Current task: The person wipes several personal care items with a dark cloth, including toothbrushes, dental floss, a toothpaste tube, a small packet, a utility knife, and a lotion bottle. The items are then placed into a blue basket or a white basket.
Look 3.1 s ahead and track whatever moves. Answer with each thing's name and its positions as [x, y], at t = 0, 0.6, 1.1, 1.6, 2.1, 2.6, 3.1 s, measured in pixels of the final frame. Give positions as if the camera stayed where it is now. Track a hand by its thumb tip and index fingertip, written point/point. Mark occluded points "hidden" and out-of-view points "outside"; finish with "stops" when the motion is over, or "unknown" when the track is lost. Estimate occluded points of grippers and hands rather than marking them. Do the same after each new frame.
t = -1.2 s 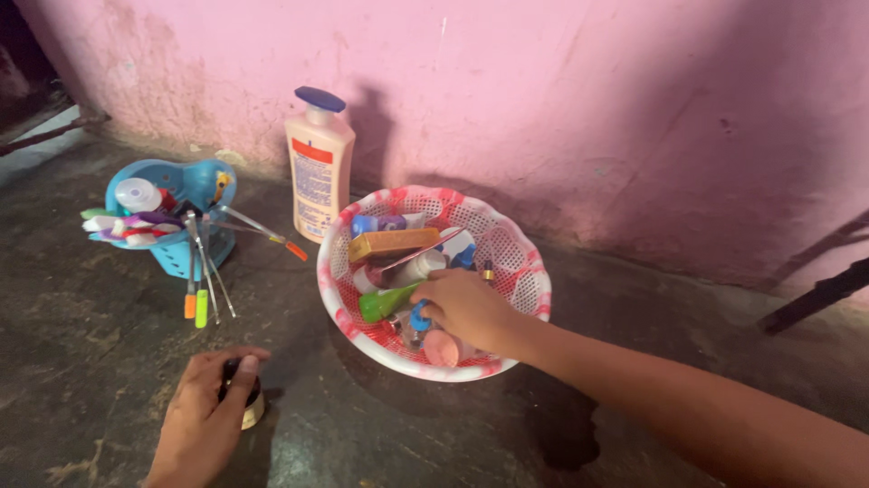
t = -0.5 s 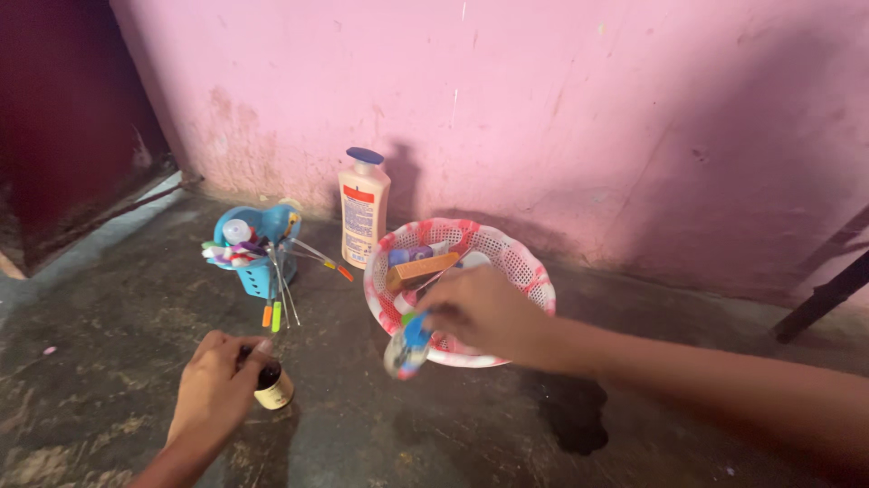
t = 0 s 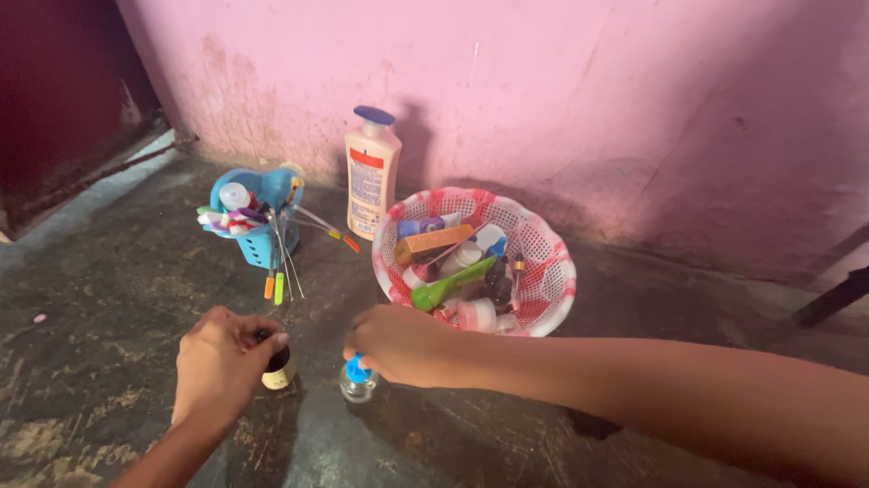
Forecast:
small clear bottle with blue cap: [357, 380] [346, 364] stops
small jar with pink lid: [472, 316] [472, 316] [472, 316] [465, 302] [468, 308] [462, 394] [428, 381]
left hand: [281, 339]/[273, 329] [289, 332]/[270, 305] [400, 353]/[412, 316] [431, 394]/[470, 315] [439, 405]/[473, 311] [486, 433]/[475, 360] [419, 404]/[422, 357]
right hand: [365, 371]/[358, 363] [375, 348]/[350, 314] [523, 348]/[514, 327] [478, 316]/[486, 299] [469, 312]/[482, 304] [480, 382]/[469, 383] [529, 300]/[520, 272]

